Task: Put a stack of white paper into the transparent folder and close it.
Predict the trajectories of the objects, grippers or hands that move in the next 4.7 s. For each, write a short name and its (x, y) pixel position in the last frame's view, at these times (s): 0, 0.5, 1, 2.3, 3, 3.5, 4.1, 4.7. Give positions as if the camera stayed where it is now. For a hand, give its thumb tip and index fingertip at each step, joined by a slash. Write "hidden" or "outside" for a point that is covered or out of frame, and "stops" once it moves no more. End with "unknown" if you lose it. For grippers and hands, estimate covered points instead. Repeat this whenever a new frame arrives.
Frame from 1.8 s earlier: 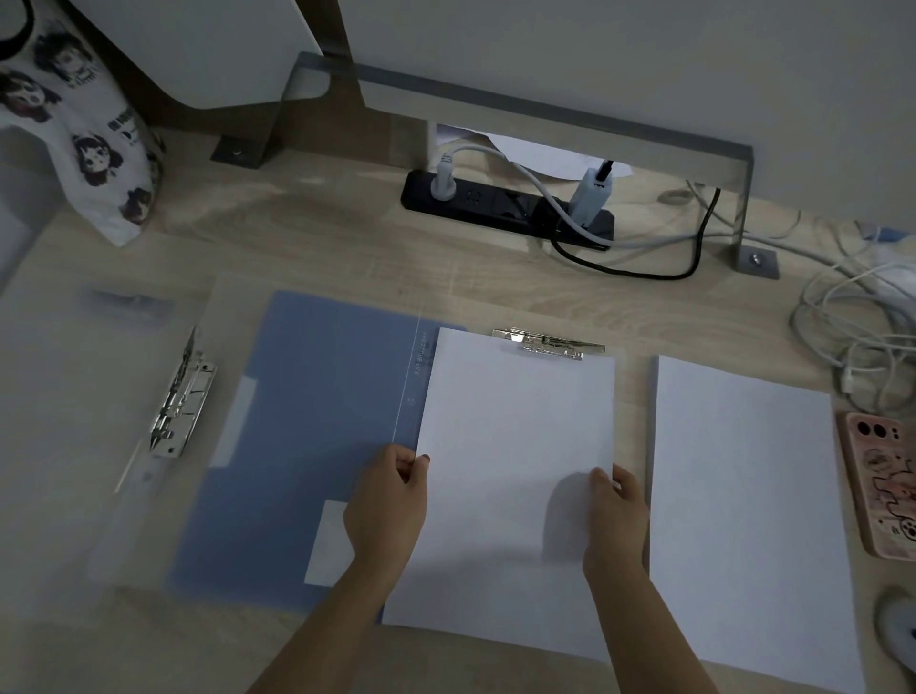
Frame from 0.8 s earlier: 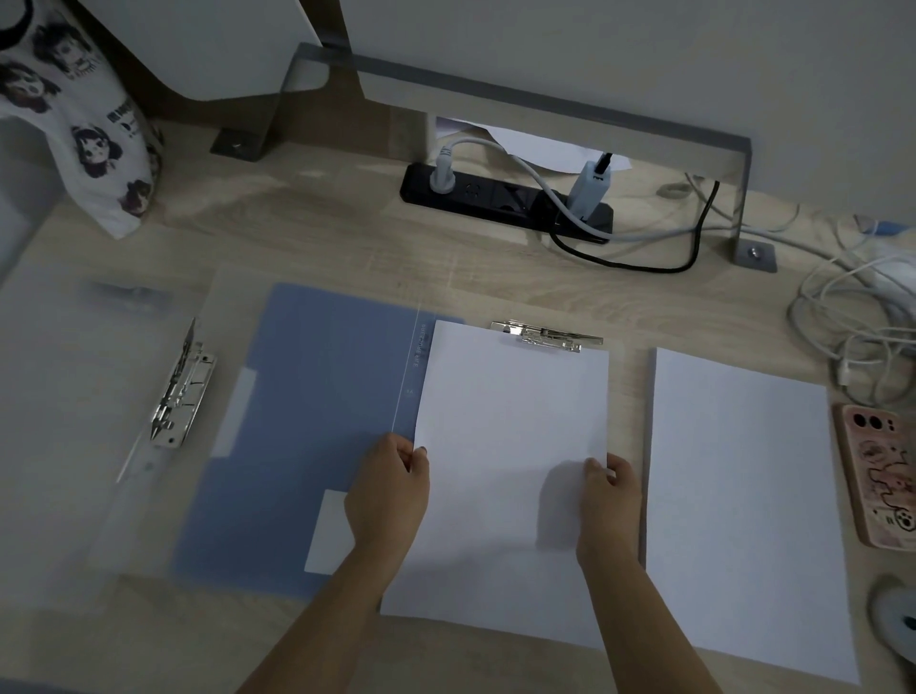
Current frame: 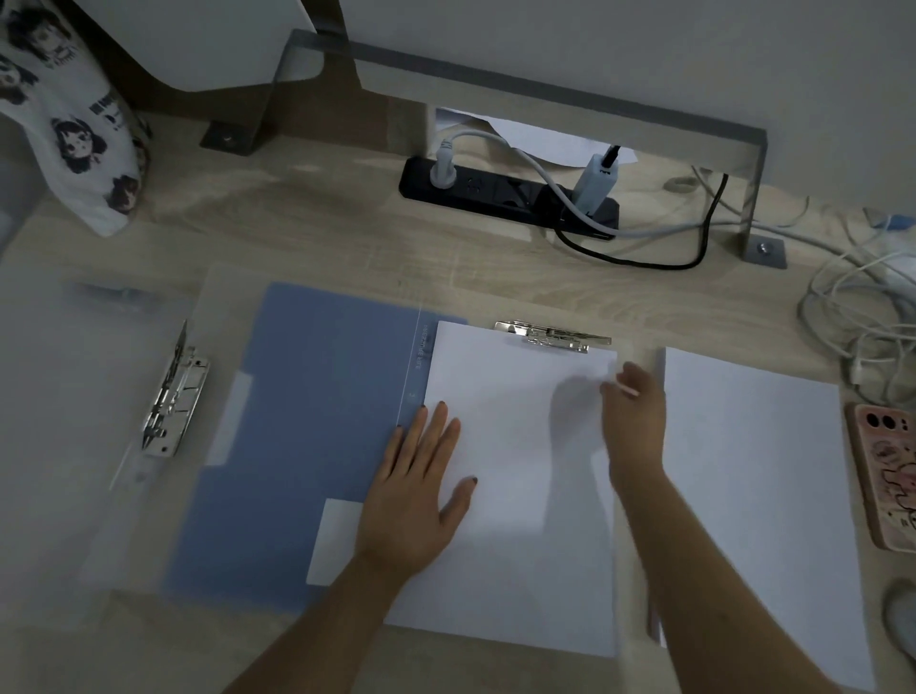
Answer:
white paper stack: (761, 512) (761, 512) (761, 512) (761, 512) (774, 516) (786, 520) stops
left hand: (471, 475)/(452, 416) (469, 476)/(451, 417) (471, 477)/(451, 420) (653, 505)/(645, 459) (689, 485)/(708, 491) (756, 518)/(750, 475) (738, 520)/(726, 474) (750, 493)/(704, 479)
right hand: (603, 389)/(596, 369) (558, 354)/(534, 308) (530, 368)/(506, 309) (729, 530)/(730, 492) (722, 492)/(724, 471) (772, 495)/(730, 474) (763, 495)/(737, 525) (751, 493)/(733, 524)

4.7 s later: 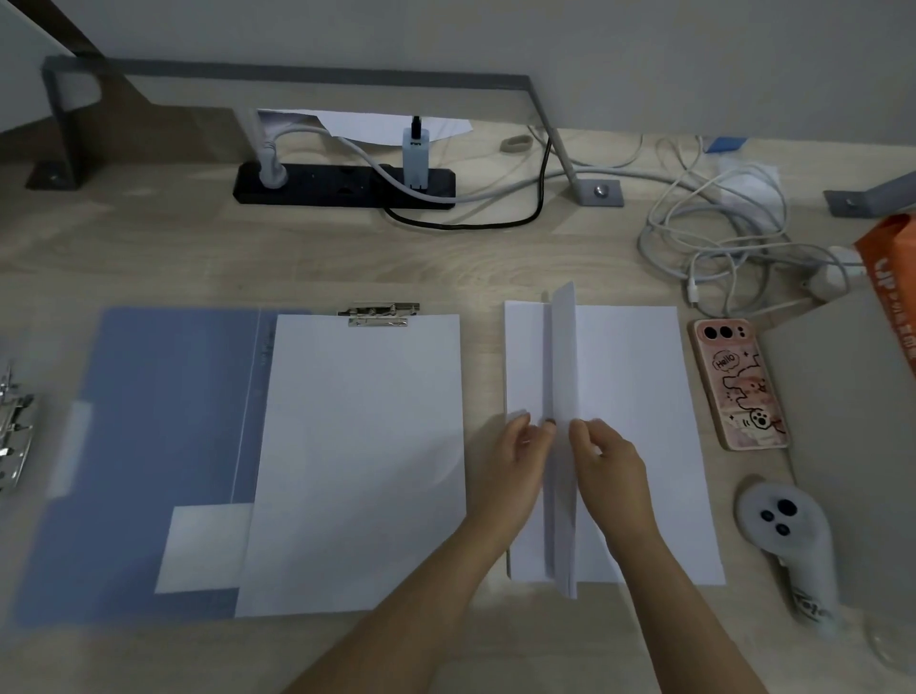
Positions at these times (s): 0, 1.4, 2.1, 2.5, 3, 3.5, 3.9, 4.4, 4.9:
transparent clip folder: (232, 455) (232, 455) (232, 455) (232, 455) (220, 455) (175, 471) (176, 470) (181, 469) (164, 473)
white paper stack: (624, 441) (613, 441) (233, 445) (139, 457) (128, 449) (123, 463) (128, 462) (125, 457) (108, 460)
left hand: (558, 420)/(545, 418) (547, 426)/(545, 418) (133, 435)/(145, 424) outside outside outside outside outside outside
right hand: (577, 421)/(572, 455) (577, 427)/(577, 411) (318, 461)/(312, 426) (199, 474)/(201, 442) (178, 469)/(193, 440) (183, 487)/(188, 460) (187, 485)/(197, 458) (183, 478)/(201, 447) (187, 475)/(177, 453)

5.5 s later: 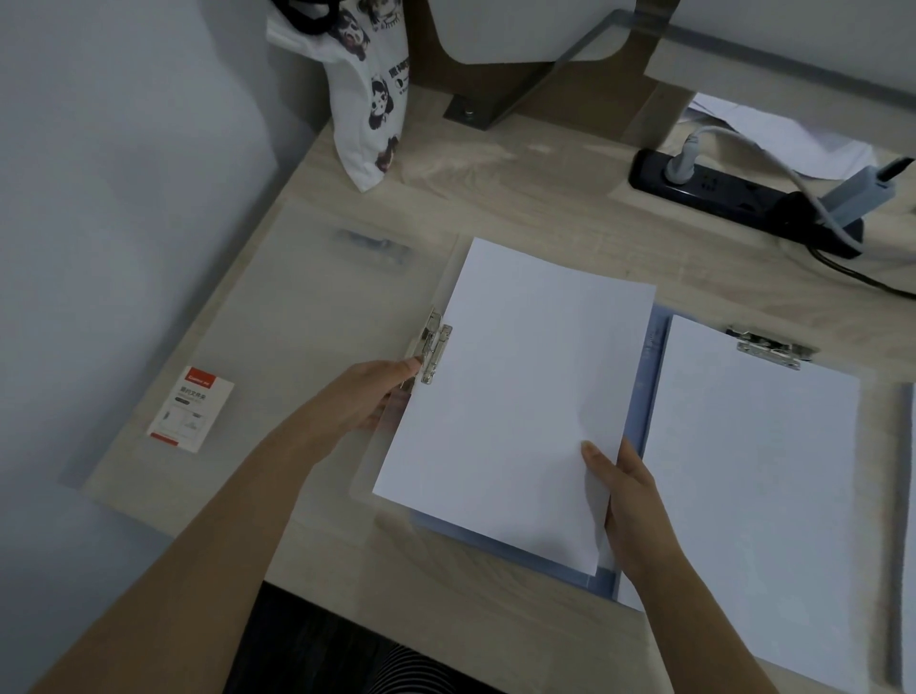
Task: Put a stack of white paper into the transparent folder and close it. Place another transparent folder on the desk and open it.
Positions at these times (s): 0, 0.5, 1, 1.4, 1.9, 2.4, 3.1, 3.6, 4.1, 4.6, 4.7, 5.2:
transparent clip folder: (610, 441) (612, 441) (649, 446) (879, 514) (794, 510) (741, 496) (565, 417) (565, 417) (565, 417) (565, 417) (565, 417) (543, 425)
white paper stack: (522, 403) (521, 403) (523, 399) (845, 510) (793, 510) (738, 495) (565, 417) (565, 417) (565, 417) (565, 417) (565, 417) (543, 425)
transparent clip folder: (279, 376) (279, 376) (279, 376) (279, 376) (279, 376) (279, 376) (279, 376) (318, 393) (229, 316) (657, 371) (737, 422) (811, 537)
blue folder: (515, 554) (515, 554) (515, 554) (515, 554) (515, 554) (515, 554) (515, 554) (515, 554) (515, 554) (515, 554) (515, 554) (685, 480)
left hand: (420, 359)/(428, 379) (413, 375)/(421, 382) (421, 361)/(437, 371) (785, 409)/(801, 416) (689, 483)/(640, 437) (643, 431)/(604, 430) (352, 354)/(306, 324) (255, 320)/(194, 356) (20, 255)/(7, 285) (545, 318)/(554, 348) (624, 357)/(658, 365) (694, 491)/(671, 429)
right hand: (584, 444)/(581, 416) (585, 443)/(581, 421) (580, 450)/(600, 413) outside/(770, 417) (868, 533)/(855, 527) (804, 531)/(824, 540) (597, 412)/(588, 377) (359, 397)/(388, 388) (388, 379)/(379, 350) (817, 445)/(856, 386) (911, 515)/outside outside

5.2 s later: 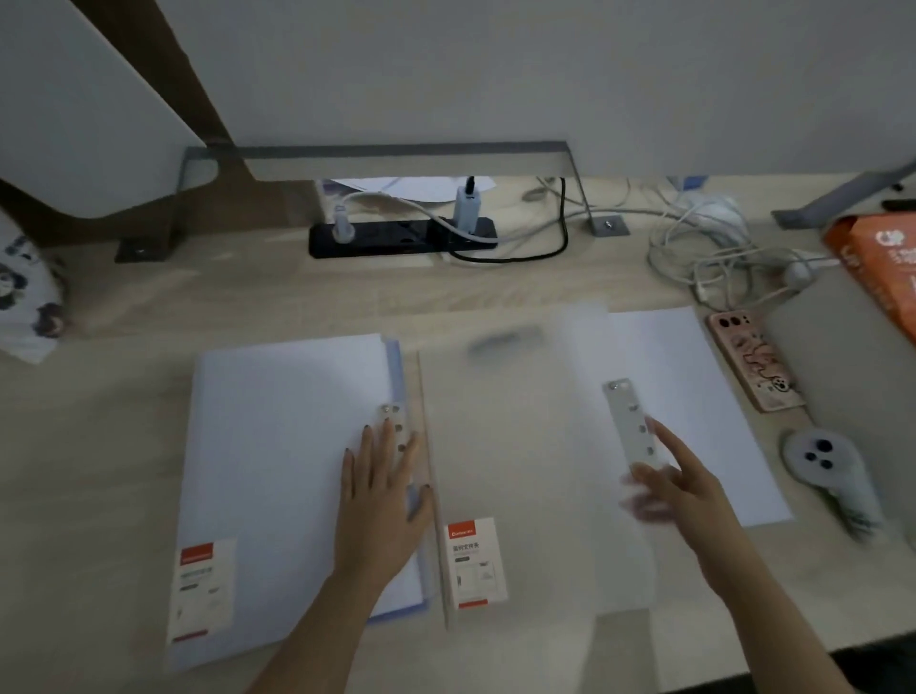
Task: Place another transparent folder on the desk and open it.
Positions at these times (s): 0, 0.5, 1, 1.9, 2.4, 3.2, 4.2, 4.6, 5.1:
transparent clip folder: (298, 494) (177, 507) stops
white paper stack: (298, 494) (177, 507) stops
transparent clip folder: (532, 465) (455, 468) (455, 468) (426, 459) (376, 459) (318, 454) (364, 463) (378, 469) (377, 464)
blue folder: (404, 479) (305, 490) (294, 380) stops
left hand: (430, 480)/(409, 437) (324, 495)/(305, 451) (381, 484)/(349, 439) (521, 407)/(455, 366) (419, 358)/(429, 343) (274, 362)/(299, 398) (142, 471)/(128, 482) (154, 510)/(118, 481) (349, 416)/(335, 384)
right hand: (634, 460)/(641, 413) (544, 463)/(544, 422) (556, 456)/(547, 421) (506, 400)/(496, 358) (414, 419)/(405, 375) (336, 461)/(328, 378) (512, 512)/(530, 458) (513, 505)/(535, 457) (469, 426)/(479, 382)

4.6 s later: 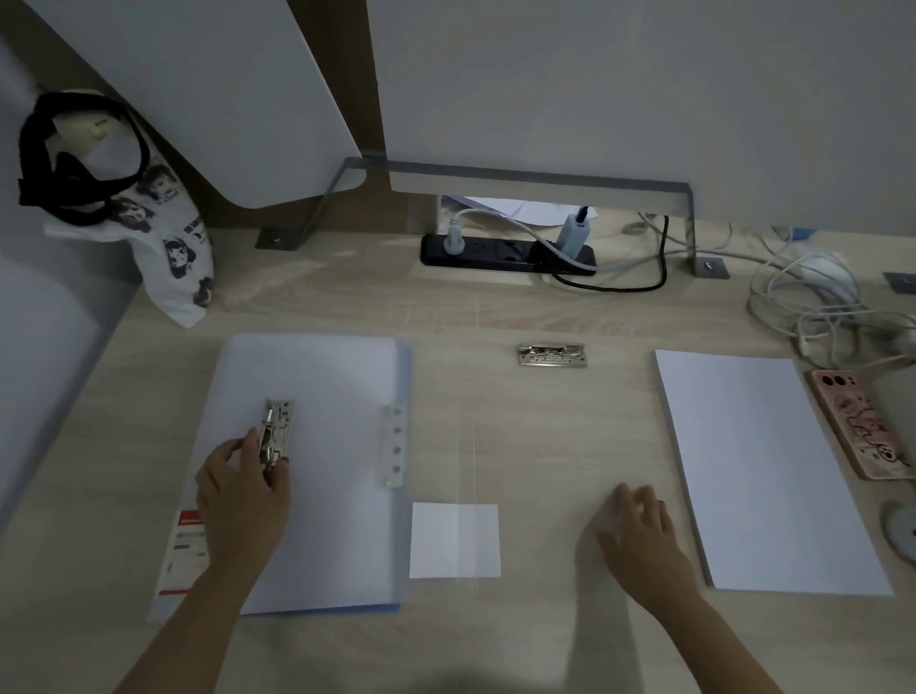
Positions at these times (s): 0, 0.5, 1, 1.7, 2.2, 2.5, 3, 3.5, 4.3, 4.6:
transparent clip folder: (465, 469) (469, 464) (469, 464) (469, 464) (469, 464) (469, 464) (466, 457) (470, 454) stops
left hand: (277, 471)/(250, 440) (456, 415)/(441, 384) (516, 402)/(497, 371) (512, 406)/(497, 370) (428, 402)/(421, 375) (272, 471)/(232, 450) (242, 476)/(262, 474) (261, 489)/(272, 481) (282, 382)/(278, 404) (284, 385)/(270, 387)
right hand: (598, 527)/(622, 484) (565, 444)/(576, 403) (528, 367)/(529, 349) (597, 337)/(597, 336) (515, 396)/(506, 385) (403, 470)/(408, 438) (393, 473)/(400, 421) (394, 473)/(403, 420) (395, 471)/(408, 419) (399, 466)/(410, 414)

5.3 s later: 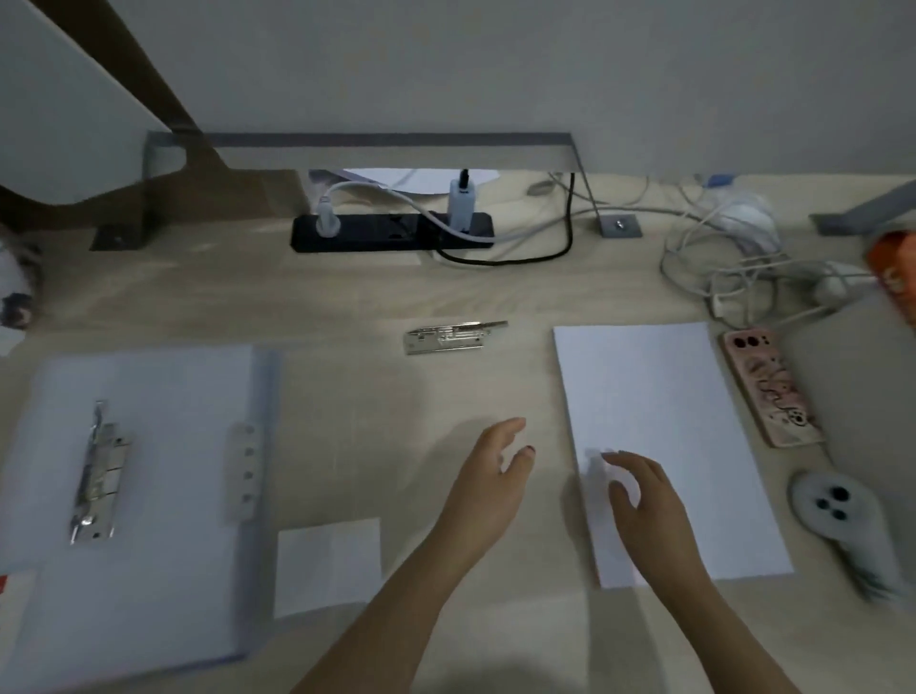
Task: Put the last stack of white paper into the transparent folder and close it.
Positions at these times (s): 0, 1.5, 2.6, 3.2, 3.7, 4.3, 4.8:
white paper stack: (663, 451) (678, 445) (679, 446) (658, 449) (523, 465) (462, 484) (462, 478)
left hand: (528, 450)/(529, 419) (642, 464)/(623, 425) (598, 463)/(572, 419) (603, 440)/(591, 413) (443, 466)/(445, 447) (356, 467)/(361, 496) (356, 457)/(366, 475)
right hand: (612, 477)/(600, 451) (649, 441)/(630, 451) (649, 443)/(639, 463) (669, 446)/(649, 430) (611, 422)/(598, 425) (531, 443)/(521, 453) (531, 437)/(521, 445)

